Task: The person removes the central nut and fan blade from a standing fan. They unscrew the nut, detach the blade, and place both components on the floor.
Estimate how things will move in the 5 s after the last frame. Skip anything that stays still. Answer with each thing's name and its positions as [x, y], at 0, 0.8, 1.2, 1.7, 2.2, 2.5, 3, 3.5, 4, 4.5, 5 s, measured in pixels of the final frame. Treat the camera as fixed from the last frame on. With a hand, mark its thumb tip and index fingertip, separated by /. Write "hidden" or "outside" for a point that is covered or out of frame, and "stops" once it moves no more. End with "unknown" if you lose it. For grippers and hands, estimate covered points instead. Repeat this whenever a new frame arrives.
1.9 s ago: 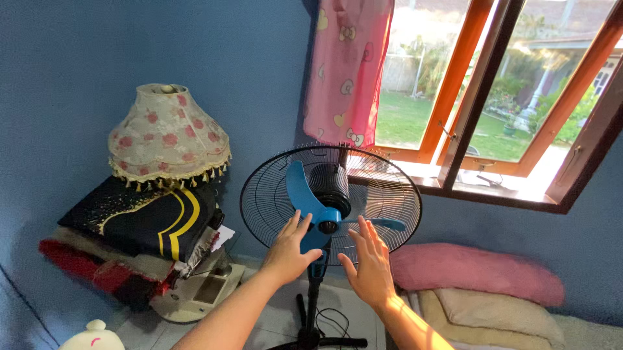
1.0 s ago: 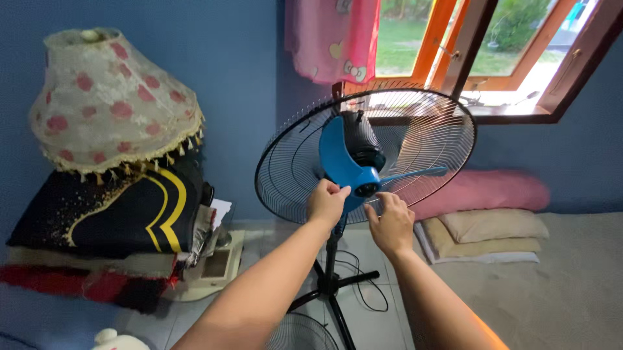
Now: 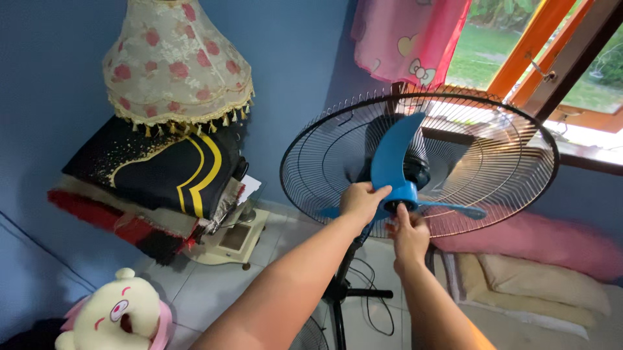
black round fan nut: [399, 206] [411, 202] [414, 197] [404, 198] [402, 198] [402, 195] [395, 188] [396, 194] [398, 193] [396, 197] [396, 199]
blue three-wing fan blade: [398, 192] [413, 187] [419, 181] [405, 184] [400, 182] [400, 180] [396, 171] [403, 172] stops
left hand: [390, 189]/[381, 195] [390, 192]/[370, 196] [388, 188]/[374, 197] [390, 190]/[379, 193] [389, 191]/[380, 190] [388, 190]/[380, 190] [382, 186]/[373, 188] [380, 191]/[370, 190] [380, 195]/[365, 199] [378, 197]/[371, 198] [378, 198]/[372, 195]
right hand: [402, 205]/[398, 213] [396, 205]/[397, 215] [393, 201]/[397, 213] [389, 204]/[401, 214] [390, 204]/[404, 214] [390, 204]/[406, 214] [378, 212]/[402, 213] [371, 216]/[396, 221] [376, 208]/[390, 218] [382, 211]/[394, 220] [391, 215]/[377, 216]

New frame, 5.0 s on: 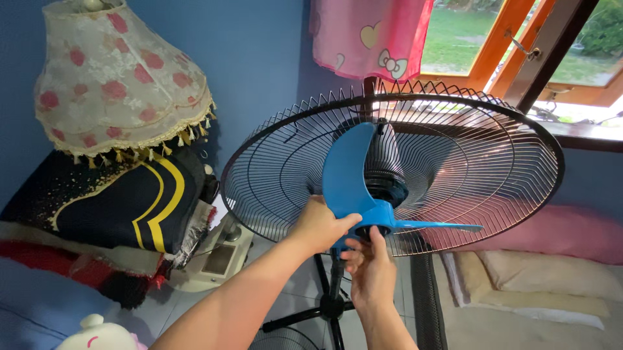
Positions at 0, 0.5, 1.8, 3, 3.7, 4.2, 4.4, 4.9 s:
black round fan nut: [371, 232] [378, 231] [371, 215] [375, 206] [367, 215] stops
blue three-wing fan blade: [370, 214] [376, 212] [368, 197] [372, 187] [368, 196] stops
left hand: [359, 215]/[352, 211] [363, 218]/[356, 217] [361, 208]/[351, 201] [362, 191]/[356, 192] [362, 202]/[353, 209] stops
right hand: [378, 230]/[362, 233] [383, 227]/[380, 240] [362, 231]/[381, 226] [369, 203]/[370, 215] [349, 218]/[374, 225] [352, 219]/[373, 229] [354, 216]/[371, 226] [357, 214]/[360, 229]

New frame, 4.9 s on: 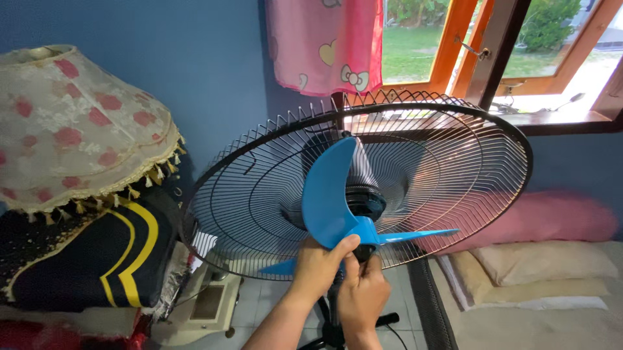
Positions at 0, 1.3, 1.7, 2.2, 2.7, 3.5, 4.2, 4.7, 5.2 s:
black round fan nut: [363, 252] [364, 256] [365, 255] [371, 238] [366, 226] [364, 127] [367, 162] [366, 162] [352, 157]
blue three-wing fan blade: [360, 231] [359, 237] [361, 234] [364, 217] [356, 208] [353, 101] [362, 152] [349, 142] [346, 147]
left hand: [354, 239]/[345, 247] [353, 244]/[349, 244] [357, 244]/[353, 233] [348, 235]/[339, 212] [346, 209]/[329, 196] [343, 113]/[328, 110] [352, 167]/[341, 156] [341, 159]/[322, 147] [360, 175]/[316, 157]
right hand: [350, 250]/[354, 266] [346, 257]/[359, 273] [402, 260]/[344, 282] [361, 256]/[362, 235] [381, 243]/[380, 228] [382, 143]/[378, 121] [383, 185]/[387, 152] [378, 178]/[370, 155] [366, 175]/[363, 147]

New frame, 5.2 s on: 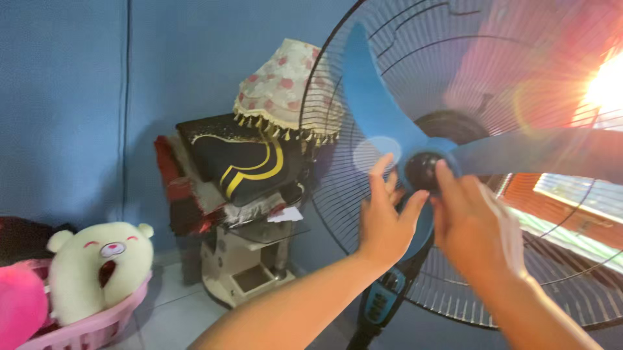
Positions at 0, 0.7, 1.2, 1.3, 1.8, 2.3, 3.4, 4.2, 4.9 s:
black round fan nut: [424, 171] [412, 167] [419, 189] [429, 191] [444, 192] stops
blue three-wing fan blade: [423, 159] [418, 156] [428, 179] [435, 181] [446, 181] stops
left hand: [425, 195]/[391, 156] [417, 194]/[404, 155] [425, 214]/[416, 174] [428, 220]/[419, 177] [436, 222]/[424, 176] [435, 220]/[420, 179] [434, 223]/[427, 176] stops
right hand: [434, 202]/[440, 164] [419, 200]/[426, 166] [431, 217]/[431, 177] [436, 217]/[437, 181] [440, 218]/[468, 186] [432, 219]/[468, 212] [435, 211]/[456, 187] [435, 214]/[475, 205] [434, 214]/[466, 195]

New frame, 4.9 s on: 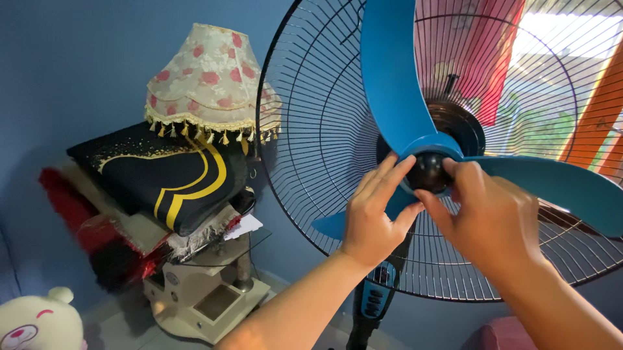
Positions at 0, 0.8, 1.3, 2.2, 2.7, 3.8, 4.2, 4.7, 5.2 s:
right hand: [421, 196]/[450, 170] [419, 195]/[453, 173] [427, 203]/[429, 157] [422, 197]/[435, 155] [417, 193]/[455, 164] [424, 203]/[460, 200] [427, 200]/[451, 160] [422, 206]/[438, 152] [422, 203]/[465, 181]

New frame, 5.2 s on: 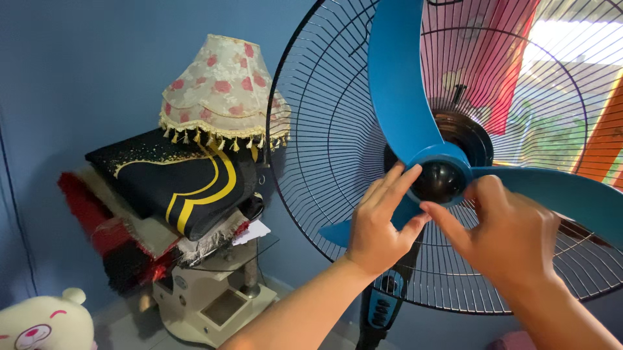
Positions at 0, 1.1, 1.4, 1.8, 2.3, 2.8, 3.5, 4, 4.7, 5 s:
right hand: [429, 211]/[471, 190] [436, 209]/[458, 169] [426, 217]/[475, 178] [436, 205]/[459, 163] [434, 207]/[474, 170] [433, 210]/[467, 192] [438, 215]/[472, 185] [432, 215]/[466, 193] [428, 217]/[453, 163] [434, 211]/[469, 197]

